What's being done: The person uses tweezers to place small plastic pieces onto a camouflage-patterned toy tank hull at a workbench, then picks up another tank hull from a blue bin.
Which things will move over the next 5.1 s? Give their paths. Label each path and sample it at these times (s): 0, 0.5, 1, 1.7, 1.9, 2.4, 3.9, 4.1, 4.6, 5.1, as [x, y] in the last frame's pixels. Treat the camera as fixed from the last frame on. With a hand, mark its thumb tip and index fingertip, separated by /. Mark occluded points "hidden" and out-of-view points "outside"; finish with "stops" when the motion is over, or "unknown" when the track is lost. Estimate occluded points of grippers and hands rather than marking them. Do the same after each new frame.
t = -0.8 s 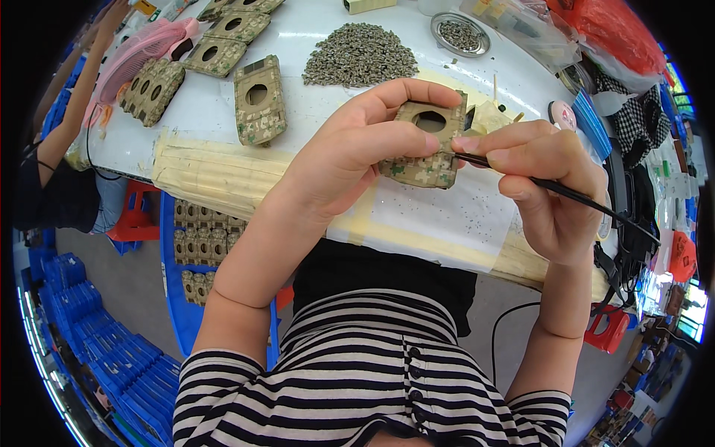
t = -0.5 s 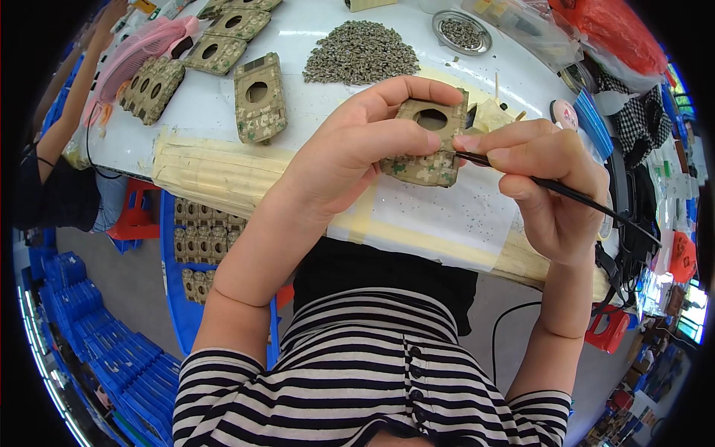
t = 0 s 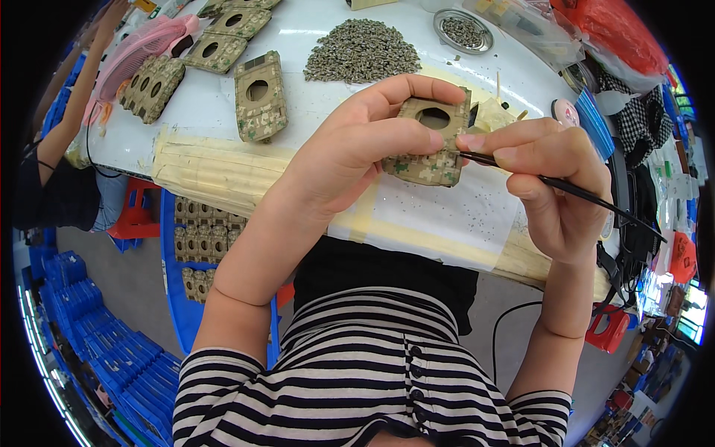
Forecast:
camouflage toy tank hull: [428, 136] [427, 136] [427, 136] [427, 136] [426, 136] [427, 135] [427, 136] [427, 137] [427, 136] [339, 155]
black tweezers: [562, 184] [559, 184] [561, 184] [561, 182] [563, 180] [561, 181] hidden [561, 180] [567, 159] [621, 244]
left hand: [434, 141]/[457, 100] [433, 141]/[457, 99] [434, 141]/[458, 99] [433, 141]/[456, 99] [433, 141]/[456, 99] [435, 141]/[456, 99] [433, 140]/[456, 100] [434, 140]/[456, 99] [433, 135]/[456, 98] [318, 145]/[343, 83]

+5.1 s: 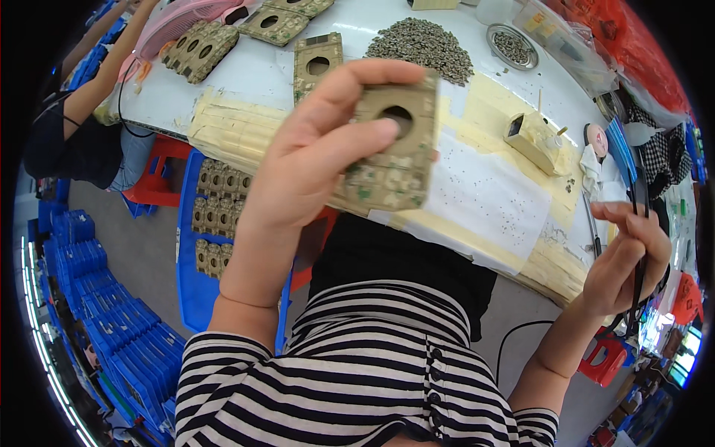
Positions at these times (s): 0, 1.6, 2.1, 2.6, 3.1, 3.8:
camouflage toy tank hull: [391, 140] hidden [205, 298] [228, 294] [217, 305] [217, 305]
camouflage toy tank hull: [274, 26] [274, 26] [274, 26] [274, 26] [274, 26] [301, 58]
black tweezers: [641, 255] [629, 294] [634, 274] [626, 280] stops
right hand: [640, 246]/[631, 210] [631, 273]/[624, 251] [637, 265]/[628, 241] [623, 255]/[617, 237] [626, 268]/[620, 250] [628, 257]/[613, 234]

